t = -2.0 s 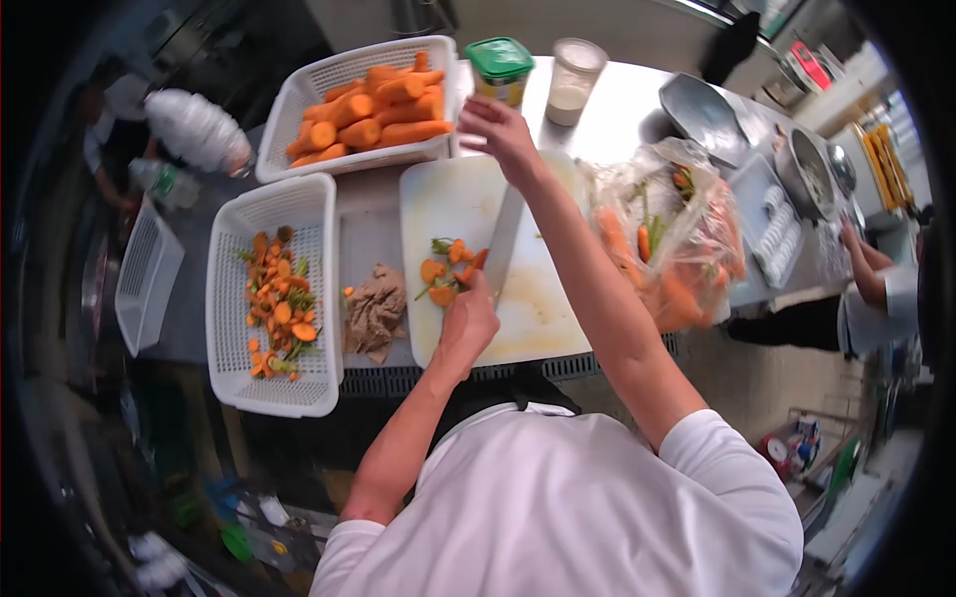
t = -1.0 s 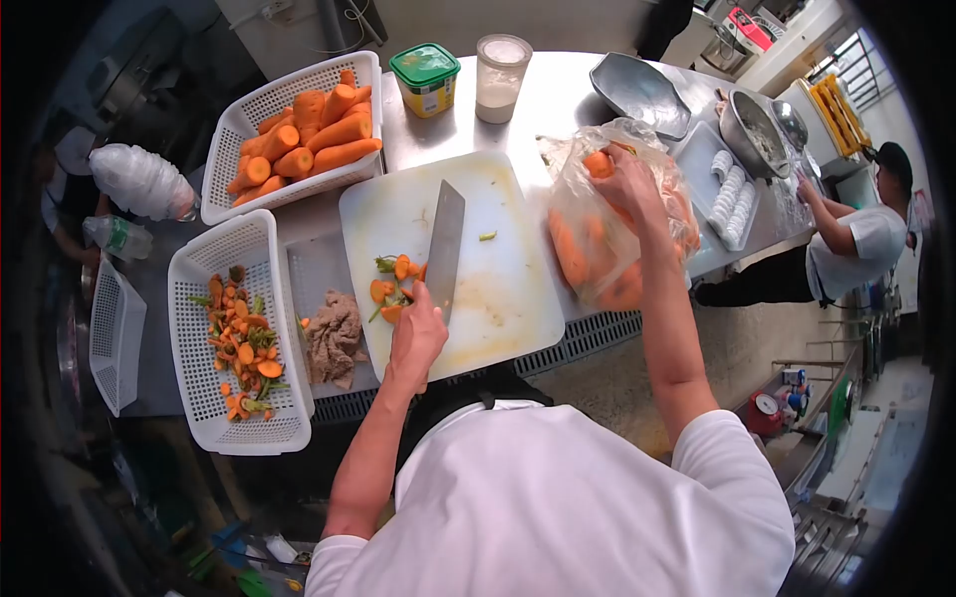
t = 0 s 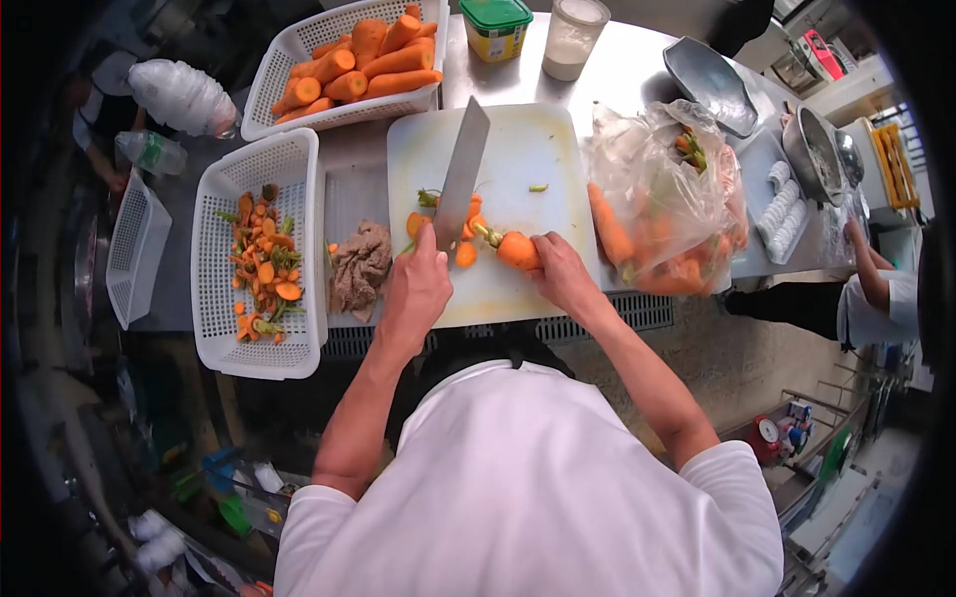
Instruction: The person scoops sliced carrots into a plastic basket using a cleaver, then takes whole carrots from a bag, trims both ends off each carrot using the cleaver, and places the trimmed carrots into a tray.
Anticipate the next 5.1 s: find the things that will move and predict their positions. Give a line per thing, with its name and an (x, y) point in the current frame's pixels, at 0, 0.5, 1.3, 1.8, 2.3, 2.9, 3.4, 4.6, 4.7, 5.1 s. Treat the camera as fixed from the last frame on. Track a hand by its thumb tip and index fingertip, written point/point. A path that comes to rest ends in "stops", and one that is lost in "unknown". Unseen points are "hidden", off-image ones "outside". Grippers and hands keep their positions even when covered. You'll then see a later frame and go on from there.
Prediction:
steel cleaver with wooden handle: (460, 179) (508, 219) (502, 181) (499, 208) (430, 183) (355, 248) (377, 254) (493, 259) (517, 266) (498, 217)
clear plastic bag of carrots: (666, 200) (666, 200) (666, 200) (666, 200) (666, 200) (666, 200) (666, 200) (666, 200) (669, 200) (690, 206)
long slender carrot: (529, 255) (532, 259) (534, 249) (430, 66) (359, 52) (359, 52) (321, 49) (343, 41) stops
trimmed orange carrot: (402, 82) (402, 82) (402, 82) (402, 82) (402, 82) (392, 82) (378, 76) stops
left hand: (445, 255)/(433, 239) (470, 298)/(470, 275) (479, 255)/(467, 230) (482, 259)/(472, 241) (423, 244)/(417, 228) (358, 312)/(358, 304) (378, 319)/(377, 310) (448, 316)/(446, 294) (471, 309)/(476, 284) (466, 272)/(464, 245)
right hand: (534, 274)/(533, 239) (536, 269)/(535, 252) (550, 271)/(564, 244) (449, 56)/(457, 57) (555, 100)/(559, 81) (408, 84)/(397, 44) (349, 53)/(323, 37) (657, 115)/(639, 103) (678, 146)/(664, 137) (634, 228)/(626, 205)

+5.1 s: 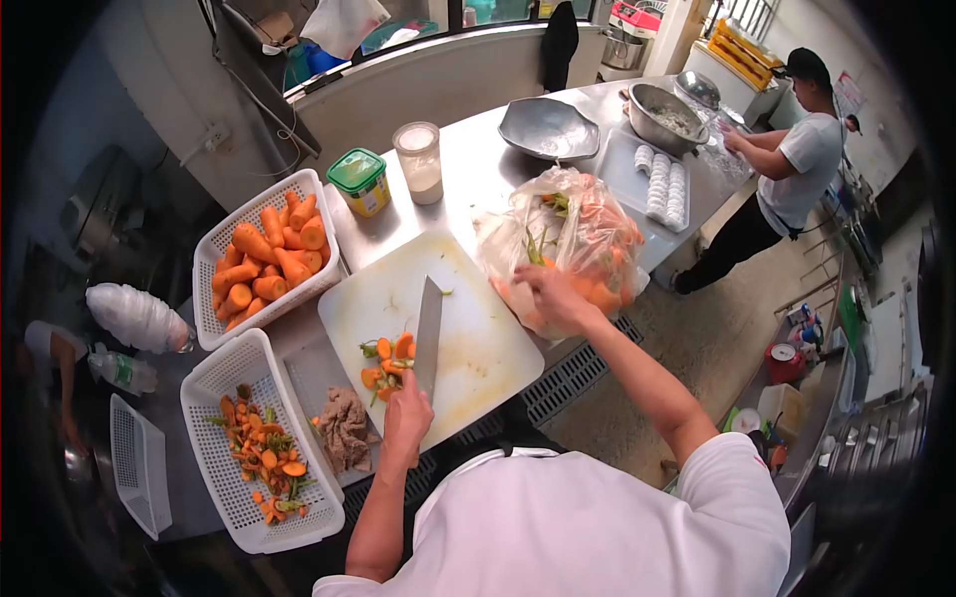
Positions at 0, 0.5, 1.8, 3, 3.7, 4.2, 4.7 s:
steel cleaver with wooden handle: (427, 342) (421, 344) (433, 343) (426, 309) (441, 343) stops
short tapered carrot: hidden hidden (471, 355) (488, 342) (447, 282) (288, 266) (288, 266)
left hand: (424, 394)/(412, 375) (421, 397)/(409, 379) (425, 408)/(414, 389) (425, 371)/(412, 355) (441, 388)/(426, 376) (444, 397)/(425, 381) (443, 397)/(425, 382)
right hand: (533, 292)/(516, 279) (550, 233)/(551, 231) (496, 364)/(484, 354) (503, 359)/(503, 329) (451, 292)/(459, 278) (391, 245)/(387, 237) (557, 243)/(561, 240)

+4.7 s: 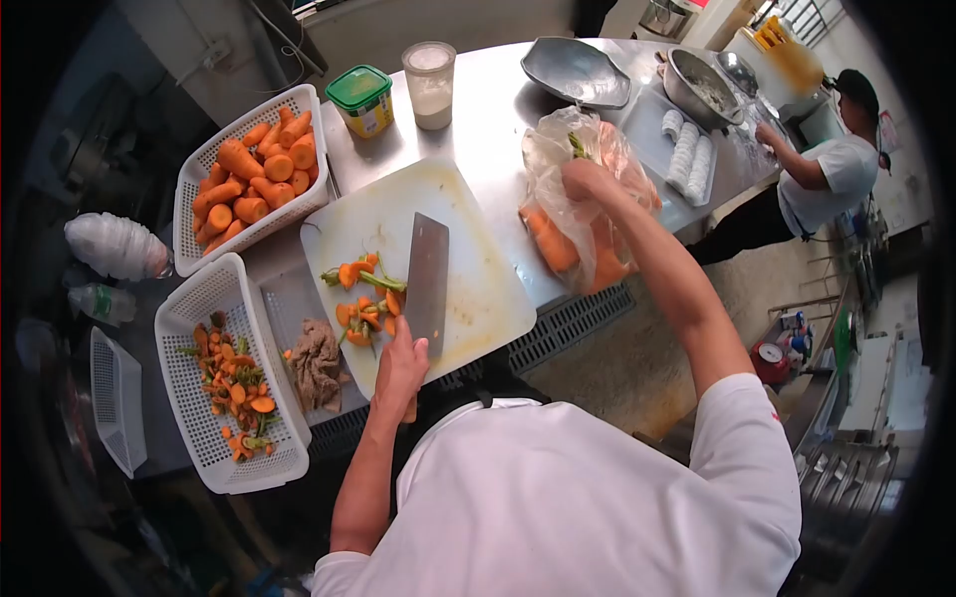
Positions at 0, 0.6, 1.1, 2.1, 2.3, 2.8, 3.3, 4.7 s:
steel cleaver with wooden handle: (426, 290) (425, 291) (426, 290) (425, 289) (424, 288) (393, 274) (437, 278) (454, 261)
thick carrot: hidden hidden (564, 146) (582, 170) (585, 181) (482, 288) (479, 296) (479, 281)
left hand: (423, 342)/(405, 323) (424, 341)/(406, 322) (426, 341)/(406, 321) (425, 341)/(410, 325) (416, 338)/(404, 323) (389, 348)/(373, 327) (416, 353)/(409, 335) (436, 331)/(431, 307)
right hand: (569, 191)/(574, 189) (554, 219)/(546, 213) (574, 123)/(573, 108) (615, 192)/(617, 188) (628, 193)/(629, 189) (520, 286)/(519, 283) (515, 313)/(516, 290) (485, 307)/(492, 276)

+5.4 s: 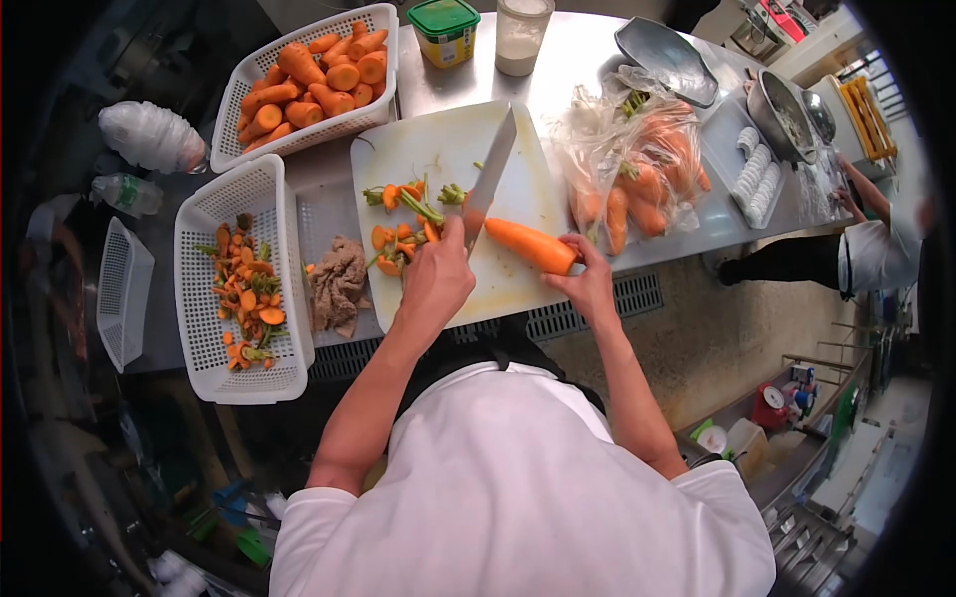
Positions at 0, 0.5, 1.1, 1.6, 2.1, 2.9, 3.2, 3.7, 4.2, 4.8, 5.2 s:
steel cleaver with wooden handle: (488, 182) (481, 209) (487, 198) (491, 199) (494, 200) (486, 200) (484, 201) (444, 183) (499, 210) (480, 211) (473, 181)
thick carrot: (532, 246) (484, 121) (331, 45) stops
medium tapered carrot: hidden hidden hidden hidden hidden hidden (689, 104) (537, 234) (529, 253) (511, 248) (529, 245)
left hand: (463, 252)/(453, 229) (461, 257)/(453, 230) (464, 261)/(457, 229) (468, 259)/(457, 229) (467, 263)/(461, 229) (465, 260)/(454, 232) (464, 259)/(452, 230) (435, 256)/(421, 237) (466, 279)/(460, 256) (458, 263)/(449, 244) (450, 250)/(443, 227)
right hand: (547, 277)/(563, 243) (492, 126)/(504, 123) (521, 84)/(519, 74) (647, 158)/(643, 152) (609, 142)/(608, 140) (618, 134)/(618, 122) (702, 98)/(721, 107) (560, 238)/(564, 230) (552, 268)/(561, 253) (511, 270)/(513, 232) (542, 266)/(551, 233)

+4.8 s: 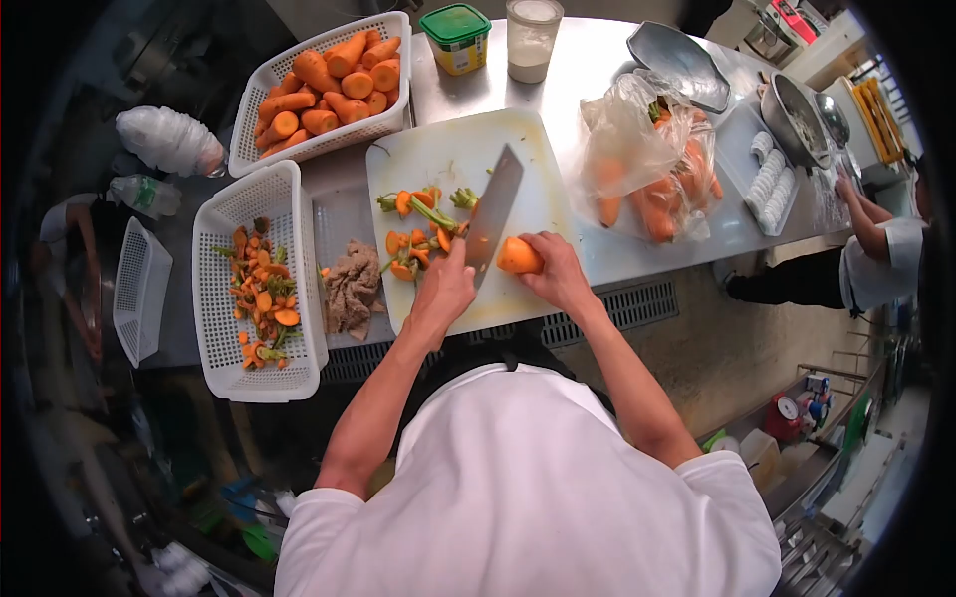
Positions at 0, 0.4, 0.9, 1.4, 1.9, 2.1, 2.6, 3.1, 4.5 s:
steel cleaver with wooden handle: (491, 218) (482, 189) (503, 200) (498, 216) (500, 202) (503, 202) (500, 204) (493, 205) (490, 222)
medium tapered carrot: (523, 255) (541, 252) (551, 200) (326, 84) (316, 91) stops
stubby carrot: hidden hidden hidden hidden hidden hidden hidden (606, 145) (541, 239)
left hand: (469, 270)/(460, 251) (460, 257)/(454, 234) (482, 255)/(470, 236) (483, 257)/(475, 243) (483, 256)/(471, 233) (484, 255)/(471, 235) (482, 257)/(467, 235) (477, 256)/(463, 236) (467, 278)/(458, 255)
right hand: (522, 277)/(524, 239) (552, 273)/(562, 241) (548, 218)/(565, 199) (354, 62)/(368, 58) (652, 89)/(651, 90) (585, 144)/(581, 146) (600, 162)/(607, 157) (592, 156)/(601, 109) (539, 257)/(551, 212)

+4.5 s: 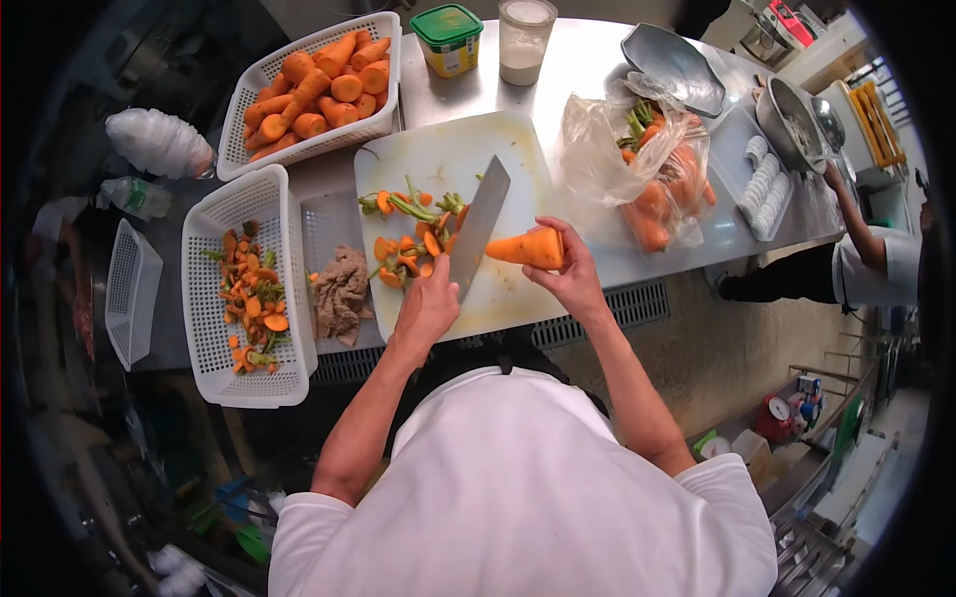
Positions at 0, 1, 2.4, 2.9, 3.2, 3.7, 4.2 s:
steel cleaver with wooden handle: (478, 230) (437, 188) (456, 236) (455, 233) (414, 203) (395, 178) (484, 225)
stubby carrot: (529, 249) (503, 143) hidden hidden hidden hidden hidden
long curved carrot: hidden hidden (646, 135) (580, 137) (530, 216) (513, 197) (517, 256)
left hand: (455, 286)/(446, 263) (442, 269)/(430, 251) (442, 293)/(430, 272) (438, 287)/(431, 270) (412, 275)/(397, 254) (397, 261)/(383, 240) (451, 297)/(445, 272)
right hand: (527, 268)/(540, 222) (504, 140)/(514, 136) (649, 138)/(654, 127) (579, 162)/(562, 126) (508, 232)/(488, 210) (515, 225)/(523, 184) (520, 276)/(532, 249)

